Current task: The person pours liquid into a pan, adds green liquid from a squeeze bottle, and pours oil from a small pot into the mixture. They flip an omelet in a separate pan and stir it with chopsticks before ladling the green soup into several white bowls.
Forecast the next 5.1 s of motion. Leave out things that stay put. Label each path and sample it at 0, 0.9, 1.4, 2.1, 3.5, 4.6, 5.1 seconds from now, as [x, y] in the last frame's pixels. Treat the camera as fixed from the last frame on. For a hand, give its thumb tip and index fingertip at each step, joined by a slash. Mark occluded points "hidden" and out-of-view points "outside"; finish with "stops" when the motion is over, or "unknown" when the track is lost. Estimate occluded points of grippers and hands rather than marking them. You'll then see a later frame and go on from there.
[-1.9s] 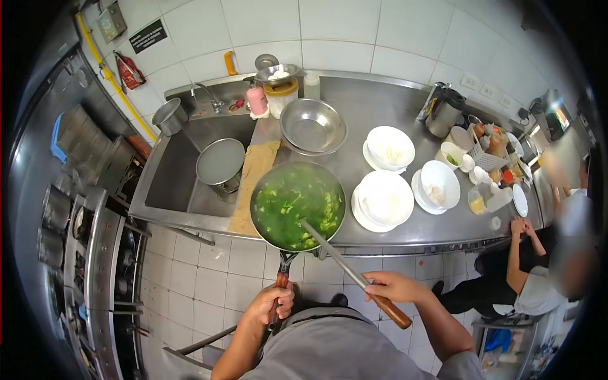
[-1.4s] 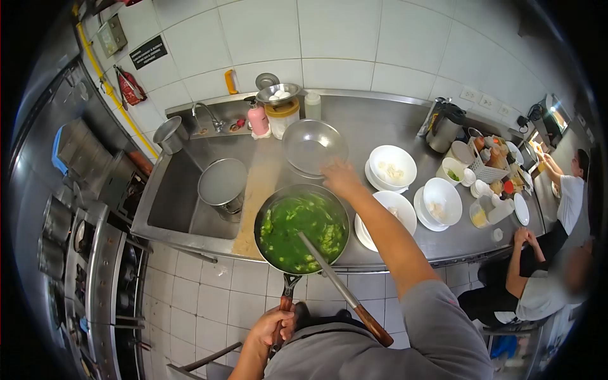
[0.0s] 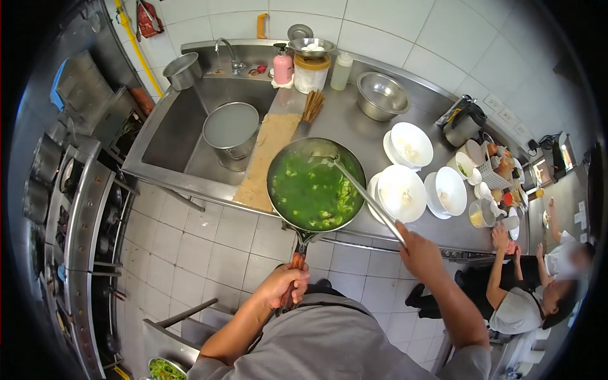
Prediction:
dark wok with wooden handle: [316, 186] [312, 185] [312, 185] [314, 185] [318, 185] [328, 173] [333, 167]
long metal ladle with wooden grip: [372, 204] [356, 258] [368, 222] [344, 241] [390, 238] [389, 242] [452, 246]
left hand: [307, 271]/[304, 270] [308, 271]/[305, 270] [303, 271]/[301, 269] [301, 271]/[298, 269] [302, 271]/[300, 269] [312, 268]/[309, 263] [314, 256]/[312, 252]
right hand: [400, 247]/[402, 221] [383, 297]/[372, 286] [381, 280]/[384, 254] [358, 281]/[351, 264] [410, 282]/[410, 261] [424, 293]/[403, 280] [469, 295]/[454, 276]

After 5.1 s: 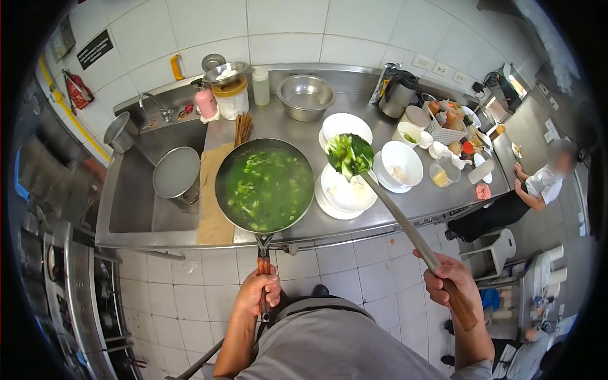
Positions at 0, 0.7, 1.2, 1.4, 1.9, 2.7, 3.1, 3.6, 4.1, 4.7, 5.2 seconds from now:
dark wok with wooden handle: [264, 187] [252, 182] [254, 175] [259, 169] [260, 160] [278, 123] [278, 124] [270, 134] [261, 141] [268, 133] [278, 125]
long metal ladle with wooden grip: [404, 224] [385, 228] [311, 186] [314, 197] [320, 202] [369, 136] [390, 159] [370, 156] [331, 184] [325, 168] [387, 137]
left hand: [275, 275]/[272, 271] [257, 271]/[256, 267] [270, 261]/[267, 258] [282, 254]/[279, 251] [288, 239]/[285, 239] [285, 198]/[283, 197] [282, 198]/[281, 197] [281, 207]/[278, 208] [279, 217]/[277, 217] [284, 213]/[281, 212] [287, 203]/[285, 202]
right hand: [439, 267]/[418, 252] [399, 287]/[404, 258] [347, 224]/[342, 195] [350, 223]/[338, 205] [366, 217]/[348, 218] [410, 159]/[390, 156] [409, 183]/[401, 176] [397, 201]/[396, 176] [373, 206]/[359, 194] [371, 185]/[355, 188] [424, 161]/[406, 158]

